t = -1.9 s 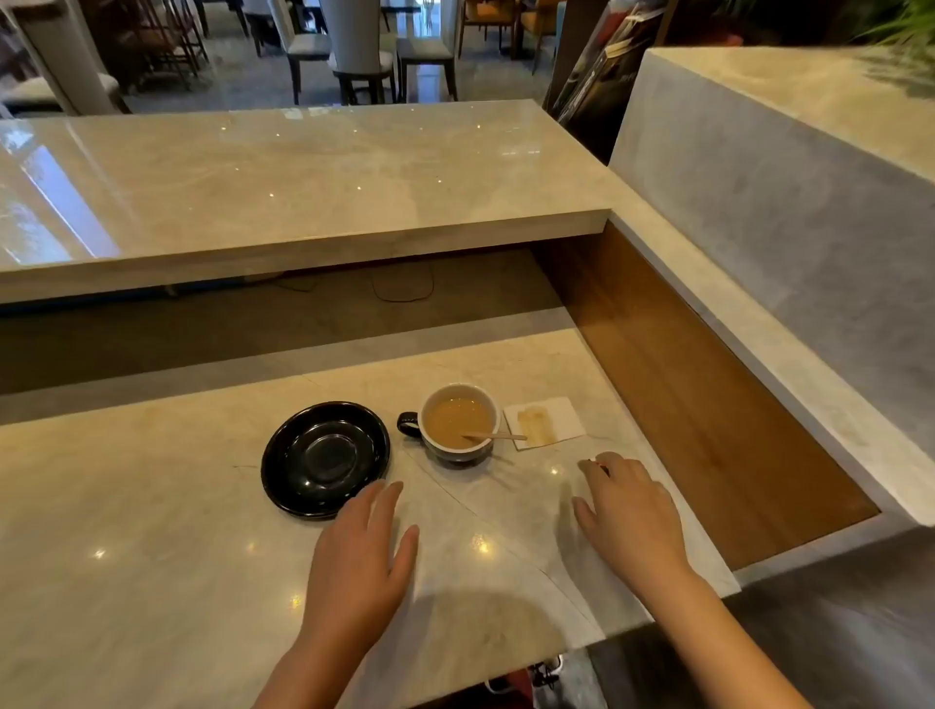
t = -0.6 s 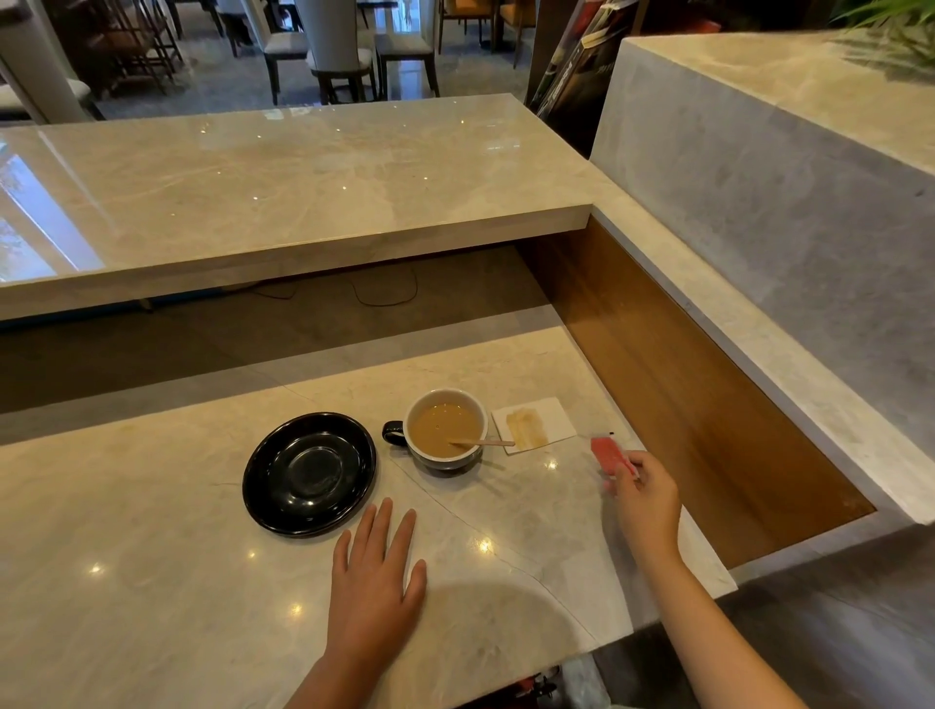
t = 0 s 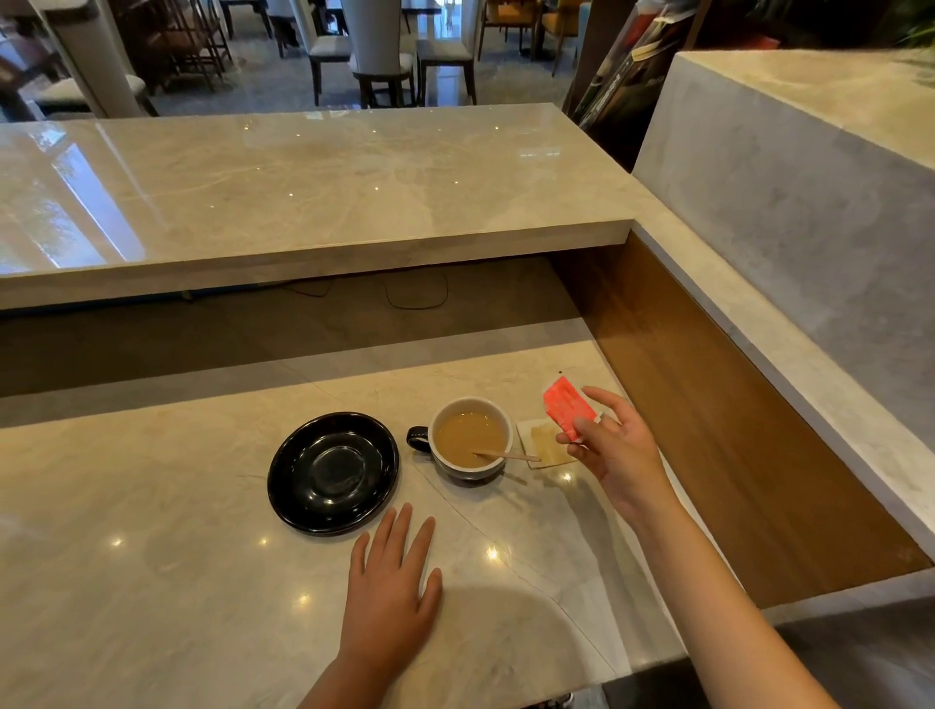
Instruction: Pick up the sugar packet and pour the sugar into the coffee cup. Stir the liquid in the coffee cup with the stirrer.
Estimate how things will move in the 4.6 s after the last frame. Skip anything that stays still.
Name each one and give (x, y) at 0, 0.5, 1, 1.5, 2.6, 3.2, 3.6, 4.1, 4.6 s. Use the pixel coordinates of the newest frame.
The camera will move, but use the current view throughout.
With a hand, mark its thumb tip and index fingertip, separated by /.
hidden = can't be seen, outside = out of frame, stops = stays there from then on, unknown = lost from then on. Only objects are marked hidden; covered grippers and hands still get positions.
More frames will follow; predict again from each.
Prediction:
red sugar packet: (570, 406) (504, 393) (490, 400) (512, 392) (655, 461) (630, 494) stops
wooden stirrer: (507, 456) (507, 456) (507, 456) (507, 456) (507, 456) (507, 456) (507, 456) (507, 456) (490, 438)
right hand: (572, 414)/(580, 389) (508, 399)/(508, 373) (492, 403)/(492, 375) (518, 395)/(527, 370) (664, 471)/(665, 458) (619, 525)/(629, 499) (618, 515)/(629, 497) (564, 480)/(559, 456) (503, 427)/(498, 418)

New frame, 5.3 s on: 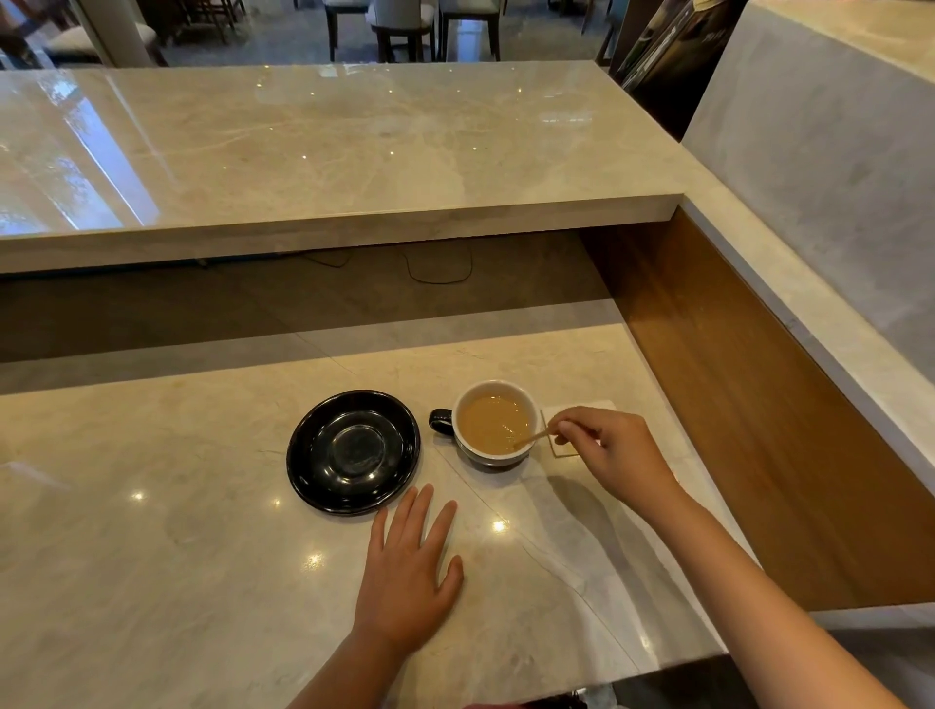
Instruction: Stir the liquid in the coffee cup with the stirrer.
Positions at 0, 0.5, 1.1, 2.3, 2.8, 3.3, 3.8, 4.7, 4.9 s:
wooden stirrer: (541, 436) (524, 413) (519, 438) (511, 425) (544, 433) (514, 430) (538, 435) (582, 438) (607, 429)
right hand: (562, 423)/(547, 424) (538, 418)/(530, 409) (539, 436)/(525, 428) (542, 425)/(526, 414) (557, 427)/(546, 425) (541, 428)/(528, 417) (553, 440)/(539, 431) (641, 429)/(621, 429) (678, 426)/(657, 423)

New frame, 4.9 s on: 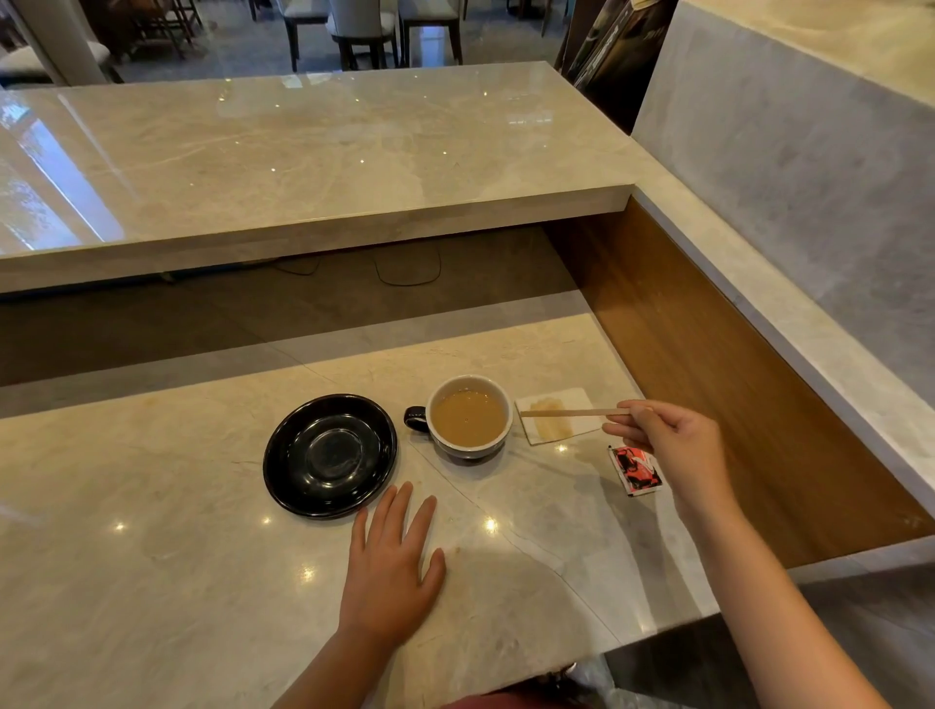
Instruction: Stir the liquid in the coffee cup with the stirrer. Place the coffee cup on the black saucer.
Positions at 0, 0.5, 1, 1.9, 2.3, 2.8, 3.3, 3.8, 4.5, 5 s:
wooden stirrer: (573, 412) (587, 428) (587, 443) (553, 429) stops
black and white coffee cup: (469, 418) (469, 418) (469, 418) (469, 418) (466, 421) (449, 420) (348, 427) (330, 436) stops
right hand: (640, 405)/(620, 403) (608, 481)/(599, 447) (600, 498)/(594, 479) (453, 457)/(458, 376) (458, 460)/(439, 378) (432, 456)/(422, 379) (336, 471)/(319, 389) (319, 478)/(303, 399) (312, 485)/(307, 405) (340, 435)/(353, 383)

